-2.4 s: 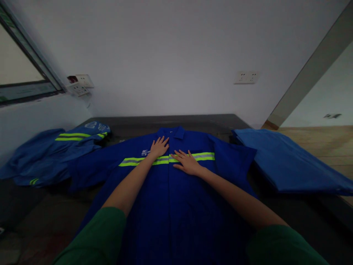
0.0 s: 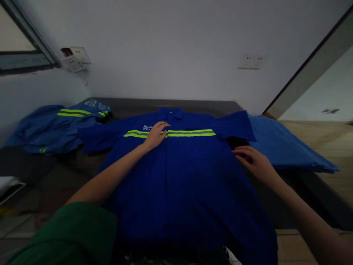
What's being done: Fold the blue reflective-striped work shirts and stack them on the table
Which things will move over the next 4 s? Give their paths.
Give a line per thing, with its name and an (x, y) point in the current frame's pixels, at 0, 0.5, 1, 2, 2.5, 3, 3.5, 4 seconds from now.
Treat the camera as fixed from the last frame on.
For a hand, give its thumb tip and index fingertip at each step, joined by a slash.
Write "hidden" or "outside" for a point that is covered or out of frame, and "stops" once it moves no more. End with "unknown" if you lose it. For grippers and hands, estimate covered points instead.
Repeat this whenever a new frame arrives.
royal blue work shirt with reflective stripes: (169, 168) (169, 168) (168, 176) (169, 176) (167, 184) (159, 187) (171, 169) hidden

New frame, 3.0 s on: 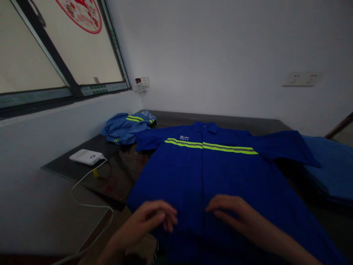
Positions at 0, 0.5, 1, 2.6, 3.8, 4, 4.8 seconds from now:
royal blue work shirt with reflective stripes: (204, 180) (203, 176) hidden (205, 177) (218, 189) (221, 199) (220, 188)
left hand: (166, 211)/(175, 211) (142, 138)/(139, 138) unknown
right hand: (212, 213)/(204, 212) (197, 177)/(195, 164) (174, 157)/(171, 149) (193, 129)/(194, 126) (227, 140)/(229, 135) (212, 181)/(208, 181) (189, 255)/(180, 235)

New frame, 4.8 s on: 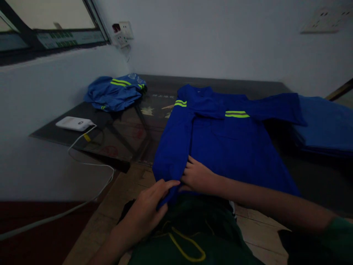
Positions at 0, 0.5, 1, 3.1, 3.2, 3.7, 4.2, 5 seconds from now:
royal blue work shirt with reflective stripes: (207, 142) (207, 143) (207, 143) (201, 140) (201, 140) (202, 129) (202, 132) (202, 132)
left hand: (163, 201)/(180, 185) (171, 177)/(177, 166) (194, 130)/(190, 126) (180, 92)/(184, 91) (179, 89)/(183, 86) (184, 83)/(184, 87) (189, 90)/(185, 94) (186, 87)/(188, 86)
right hand: (177, 190)/(170, 178) (174, 200)/(166, 185) (174, 207)/(172, 184) unknown

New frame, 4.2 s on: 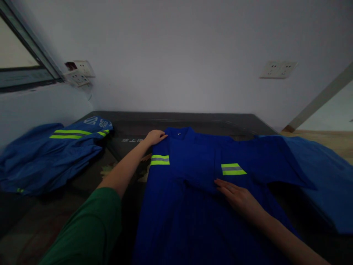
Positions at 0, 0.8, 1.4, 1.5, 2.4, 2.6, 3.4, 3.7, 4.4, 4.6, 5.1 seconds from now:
royal blue work shirt with reflective stripes: (194, 207) (194, 214) (194, 219) (195, 221) (194, 220) (194, 219) (194, 220) stops
left hand: (167, 136)/(163, 138) (164, 133)/(166, 132) (179, 168)/(181, 159) (179, 168)/(181, 158) (177, 171)/(179, 172) (177, 171)/(179, 171) (179, 188)/(179, 180) (179, 183)/(179, 182) (180, 182)/(182, 183) stops
right hand: (227, 190)/(216, 188) (216, 192)/(207, 185) (177, 217)/(180, 211) (181, 219)/(182, 214) (183, 184)/(183, 183) (183, 182)/(179, 177) (182, 181)/(181, 178) (186, 191)/(185, 188) (195, 195)/(187, 192) (190, 199)/(186, 196) (195, 206)/(187, 195)

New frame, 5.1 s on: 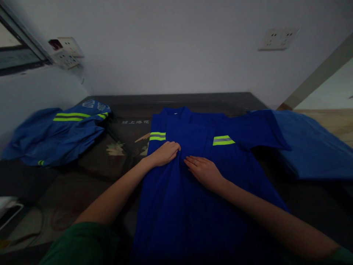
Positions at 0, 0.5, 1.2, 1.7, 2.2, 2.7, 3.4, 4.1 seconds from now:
royal blue work shirt with reflective stripes: (189, 180) (189, 179) (189, 176) (189, 177) (189, 178) (189, 179) (194, 179) (196, 181)
left hand: (177, 151)/(180, 153) (179, 154)/(184, 140) (167, 130)/(168, 123) (166, 128)/(167, 122) (180, 157)/(180, 154) (177, 152)/(178, 151) (179, 155)/(179, 152) (184, 170)/(180, 156)
right hand: (189, 168)/(182, 161) (188, 156)/(182, 156) (180, 158)/(174, 153) (180, 157)/(180, 154) (183, 157)/(183, 155) (173, 184)/(181, 187) (174, 262)/(171, 243) outside

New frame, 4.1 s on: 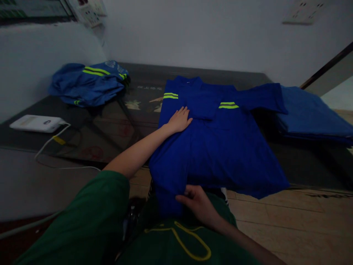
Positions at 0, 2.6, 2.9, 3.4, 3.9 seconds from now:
right hand: (174, 197)/(175, 201) (177, 115)/(181, 108) stops

